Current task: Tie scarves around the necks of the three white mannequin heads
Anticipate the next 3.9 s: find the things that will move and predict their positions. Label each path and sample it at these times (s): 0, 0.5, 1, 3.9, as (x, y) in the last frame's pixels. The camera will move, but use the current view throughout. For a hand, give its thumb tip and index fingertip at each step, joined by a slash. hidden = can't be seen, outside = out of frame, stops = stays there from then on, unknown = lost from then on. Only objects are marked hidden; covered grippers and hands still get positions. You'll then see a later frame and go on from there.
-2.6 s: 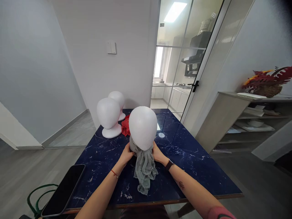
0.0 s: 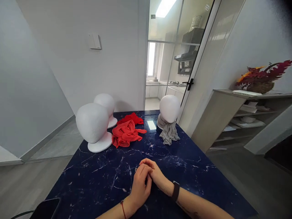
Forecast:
white mannequin head: (94, 125) (94, 125) (94, 125) (139, 147)
left hand: (148, 173)/(153, 174) (144, 174)/(150, 173) (143, 175)/(150, 173) (138, 166)/(131, 152)
right hand: (144, 169)/(142, 166) (147, 170)/(141, 171) (146, 169)/(141, 169) (137, 170)/(141, 155)

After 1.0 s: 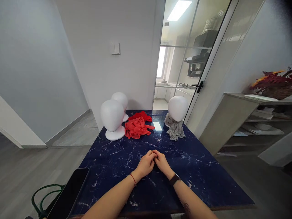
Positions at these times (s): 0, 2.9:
white mannequin head: (113, 118) (150, 136)
left hand: (152, 161)/(158, 160) (148, 153)/(142, 141)
right hand: (154, 157)/(150, 156) (147, 157)/(150, 146)

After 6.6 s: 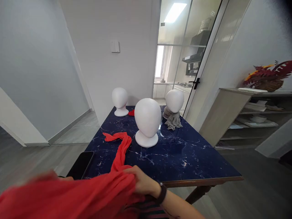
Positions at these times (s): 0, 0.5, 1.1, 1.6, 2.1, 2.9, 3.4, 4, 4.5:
coral red scarf: (98, 192) (160, 158) (159, 122) (154, 89) (162, 104) (166, 127) (163, 139) (156, 140) (153, 141)
right hand: (121, 192)/(116, 184) (243, 196)/(218, 173) (195, 126)/(197, 112) (190, 84)/(188, 80) (164, 99)/(164, 100) (170, 127)/(167, 127) unknown

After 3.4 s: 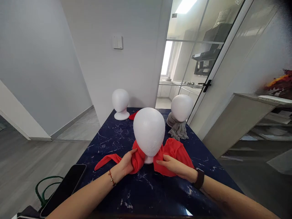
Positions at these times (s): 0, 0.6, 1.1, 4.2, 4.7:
coral red scarf: (166, 157) (157, 159) (154, 160) (137, 148) (139, 156)
left hand: (139, 150)/(142, 149) (145, 162)/(145, 155) (143, 158)/(140, 154) (143, 162)/(145, 159) (144, 157)/(147, 152)

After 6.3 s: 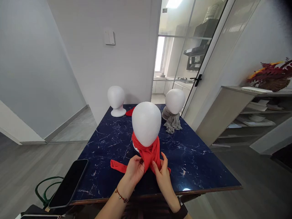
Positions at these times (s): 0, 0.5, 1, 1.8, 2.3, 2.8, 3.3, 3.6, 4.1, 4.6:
left hand: (143, 159)/(144, 154) (153, 163)/(152, 156) (153, 159)/(153, 159) (148, 160)/(144, 151) (150, 157)/(154, 152) (147, 161)/(153, 155) (148, 162)/(152, 152) (149, 157)/(153, 153) (153, 154)/(153, 152) (150, 158)/(151, 154)
right hand: (155, 161)/(160, 153) (143, 171)/(148, 159) (155, 163)/(152, 161) (161, 161)/(160, 165) (152, 154)/(150, 153) (155, 152)/(152, 150) (155, 147)/(155, 144) (156, 145)/(157, 146) (164, 147)/(172, 145) (162, 147)/(161, 148)

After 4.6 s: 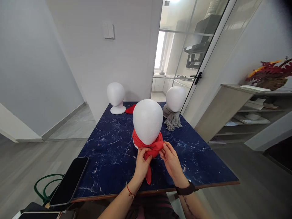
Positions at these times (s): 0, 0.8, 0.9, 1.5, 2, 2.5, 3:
left hand: (151, 156)/(153, 151) (143, 158)/(144, 157) (143, 157)/(143, 157) (150, 157)/(152, 154) (146, 151)/(147, 153) (149, 148)/(148, 148) (153, 150)/(153, 152)
right hand: (164, 144)/(162, 145) (167, 130)/(166, 133) (169, 129)/(167, 132) (149, 169)/(146, 168) (168, 162)/(162, 153) (155, 146)/(155, 151) (152, 153)/(152, 149)

